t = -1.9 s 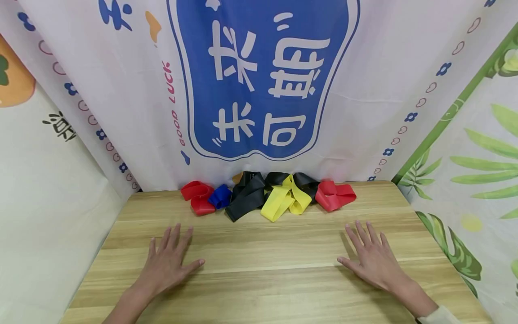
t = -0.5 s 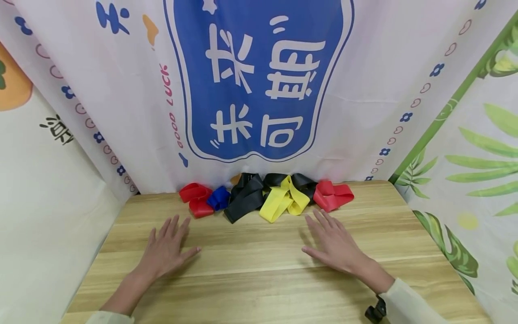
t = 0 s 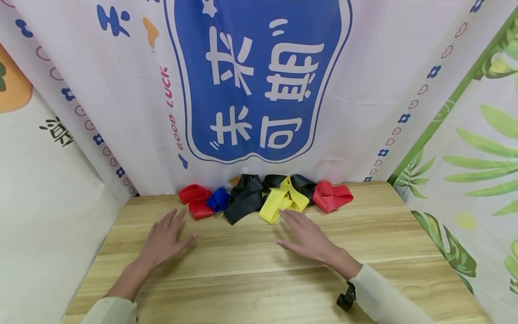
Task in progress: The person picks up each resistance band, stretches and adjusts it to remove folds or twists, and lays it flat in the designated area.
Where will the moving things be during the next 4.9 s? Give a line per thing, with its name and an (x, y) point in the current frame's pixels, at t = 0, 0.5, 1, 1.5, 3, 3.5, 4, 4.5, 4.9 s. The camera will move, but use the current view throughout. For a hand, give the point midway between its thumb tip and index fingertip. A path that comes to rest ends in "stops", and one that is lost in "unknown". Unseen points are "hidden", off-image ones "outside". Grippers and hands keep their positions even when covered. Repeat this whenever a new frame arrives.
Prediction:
red resistance band: (196, 200) (196, 200) (196, 200) (196, 200) (203, 204) (204, 206) (204, 206) (204, 208) (205, 211)
left hand: (185, 220) (181, 206) (180, 197) (182, 194) (190, 197) (191, 199) (191, 203) (187, 204) (183, 207)
right hand: (271, 226) (247, 221) (223, 215) (209, 213) (202, 219) (203, 220) (203, 219) (209, 212) (217, 210)

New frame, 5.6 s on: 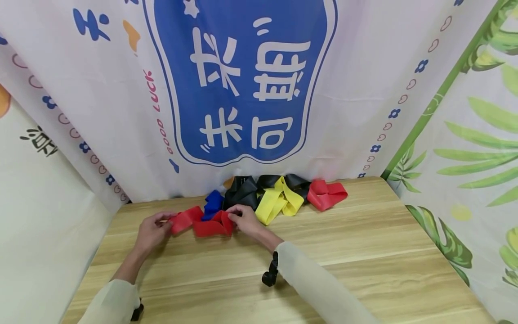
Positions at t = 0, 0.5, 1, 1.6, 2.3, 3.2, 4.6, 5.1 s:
red resistance band: (202, 222) (205, 225) (209, 226) (211, 226) (217, 226) (229, 227) (241, 227) (241, 230)
left hand: (168, 219) (164, 225) (163, 229) (165, 228) (171, 229) (179, 232) (189, 240) (186, 236)
right hand: (220, 215) (227, 217) (233, 220) (240, 227) (249, 225) (267, 223) (277, 212) (277, 215)

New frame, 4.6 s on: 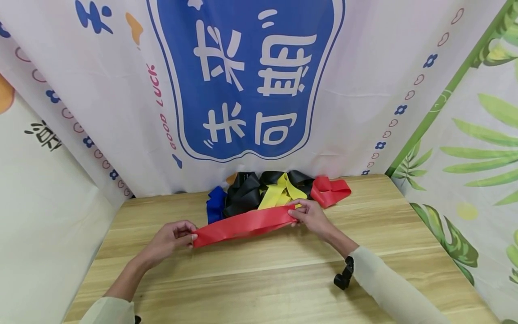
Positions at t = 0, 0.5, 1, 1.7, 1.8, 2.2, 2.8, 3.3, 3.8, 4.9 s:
red resistance band: (244, 223) (243, 227) (241, 224) (243, 221) (243, 222) (243, 222) (243, 226) (238, 233) (230, 238) (209, 249)
left hand: (191, 236) (189, 232) (188, 224) (189, 222) (189, 223) (190, 225) (190, 228) (185, 238) (179, 254) (165, 298)
right hand: (280, 209) (279, 211) (280, 214) (280, 211) (280, 211) (280, 210) (281, 213) (276, 216) (267, 213) (230, 204)

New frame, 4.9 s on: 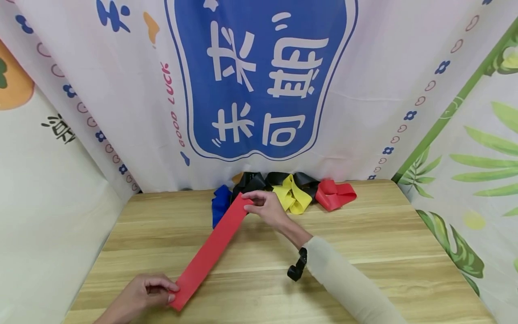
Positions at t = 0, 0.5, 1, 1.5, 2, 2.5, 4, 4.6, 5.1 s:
red resistance band: (215, 247) (206, 254) (201, 258) (196, 260) (192, 262) (188, 264) (189, 269) (194, 264) (194, 264)
left hand: (170, 293) (169, 307) (165, 313) (162, 316) (161, 320) (160, 321) outside (163, 307) (175, 257)
right hand: (236, 203) (220, 206) (208, 209) (198, 212) (190, 217) (187, 221) (189, 224) (193, 217) (205, 214)

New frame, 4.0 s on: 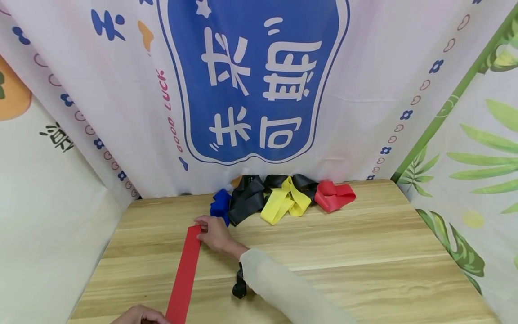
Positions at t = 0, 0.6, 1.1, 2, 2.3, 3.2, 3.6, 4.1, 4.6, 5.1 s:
blue resistance band: (220, 205) (220, 205) (220, 205) (220, 205) (220, 205) (222, 210) (222, 211) (223, 214) (222, 219) (225, 220)
left hand: outside (162, 313) (174, 261) (187, 211) (192, 205) (209, 202) (209, 205) (210, 205) (215, 202) (218, 201)
right hand: (188, 228) (192, 221) (204, 218) (220, 222) (220, 223) (217, 222) (218, 222) (225, 222) (230, 223) (234, 225)

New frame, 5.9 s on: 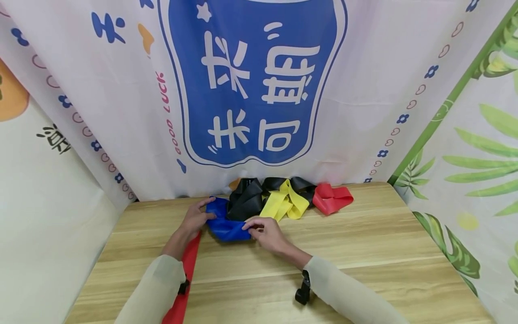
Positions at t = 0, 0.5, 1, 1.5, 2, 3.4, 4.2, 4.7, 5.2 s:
blue resistance band: (224, 224) (225, 225) (230, 223) (233, 218) (236, 215) (238, 212) (243, 213) (243, 214) (245, 217)
left hand: (210, 207) (210, 209) (211, 206) (203, 204) (197, 208) (192, 203) (197, 209) (198, 210) (202, 213)
right hand: (238, 230) (242, 229) (246, 225) (251, 221) (260, 216) (267, 213) (272, 206) (275, 205) (278, 207)

